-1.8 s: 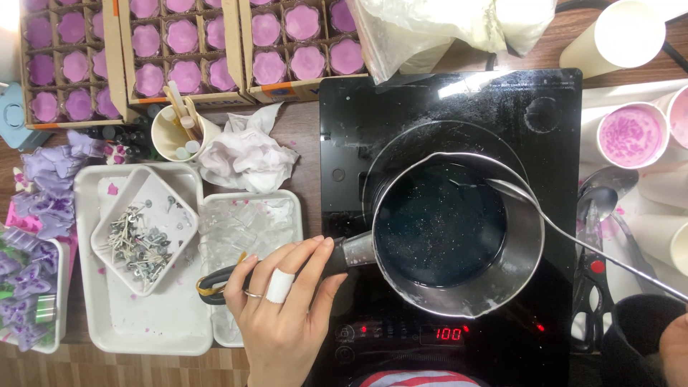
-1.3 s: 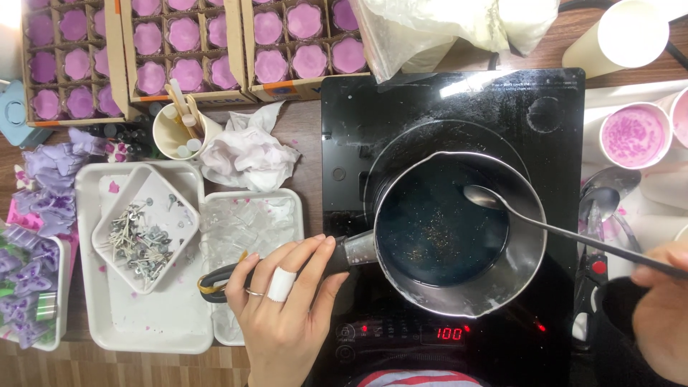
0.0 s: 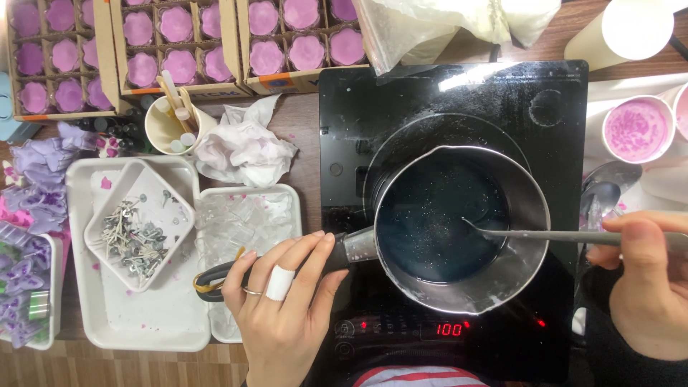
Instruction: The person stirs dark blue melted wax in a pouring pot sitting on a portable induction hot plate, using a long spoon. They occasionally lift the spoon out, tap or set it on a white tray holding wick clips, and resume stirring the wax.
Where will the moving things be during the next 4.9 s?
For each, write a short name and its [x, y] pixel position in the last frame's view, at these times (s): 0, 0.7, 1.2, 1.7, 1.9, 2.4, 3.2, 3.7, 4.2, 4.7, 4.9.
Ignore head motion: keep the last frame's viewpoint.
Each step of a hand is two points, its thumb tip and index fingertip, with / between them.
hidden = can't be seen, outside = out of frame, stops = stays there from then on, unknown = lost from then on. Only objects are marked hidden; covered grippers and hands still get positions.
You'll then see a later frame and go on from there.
long metal spoon: [570, 235] [534, 215] [573, 219] [578, 229] [549, 223] [495, 285] [556, 230] [481, 266] [498, 313] [514, 251] [536, 247]
right hand: [643, 234]/[617, 239] [619, 210]/[600, 221] [683, 268]/[662, 260] [665, 278]/[646, 266] [625, 252]/[610, 240] [535, 317]/[543, 300] [607, 264]/[604, 249] [521, 289]/[527, 273] [546, 348]/[545, 327] [559, 294]/[561, 271] [581, 286]/[583, 269]

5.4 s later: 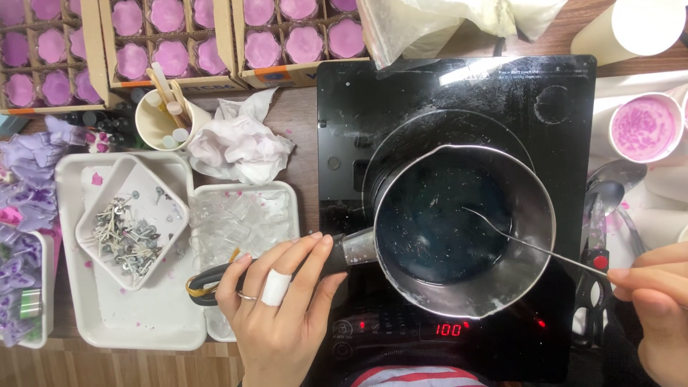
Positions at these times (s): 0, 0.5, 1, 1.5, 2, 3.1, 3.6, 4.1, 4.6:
long metal spoon: [559, 256] [541, 256] [530, 264] [523, 276] [538, 301] [540, 312] [537, 292] stops
small metal wick clip: hidden hidden hidden hidden [415, 280] [417, 295] [421, 294] [425, 293] [429, 292]
left hand: [340, 269]/[323, 239] [339, 268]/[322, 239] [339, 269]/[322, 240] [338, 271]/[321, 243] [339, 272]/[323, 242] [343, 273]/[324, 246] [344, 275]/[329, 250] [346, 278]/[329, 255] [414, 352]/[413, 328]
right hand: [651, 294]/[621, 286] [628, 262]/[605, 263] [592, 261]/[580, 255] [583, 268]/[567, 265] [621, 303]/[593, 293] [679, 328]/[633, 319] [676, 306]/[632, 297] [677, 306]/[629, 297] [678, 295]/[631, 290]

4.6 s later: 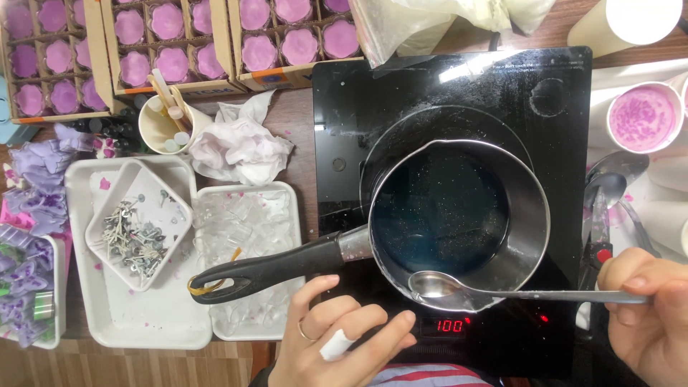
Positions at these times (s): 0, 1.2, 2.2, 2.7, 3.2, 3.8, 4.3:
long metal spoon: [537, 295] [578, 251] [441, 257] [212, 268] [184, 265] [319, 258] [509, 301]
small metal wick clip: [431, 292] [463, 227] [325, 226] [133, 244] hidden hidden hidden
left hand: [414, 349]/[412, 323] [395, 339]/[386, 324] outside/[277, 366] [198, 322]/[148, 303] [197, 319]/[157, 295] outside/[194, 369] outside
right hand: [682, 292]/[634, 288] outside/[671, 308] [609, 328]/[550, 326] [253, 295]/[248, 276] [211, 284]/[204, 274] [394, 325]/[384, 294] outside/[582, 359]

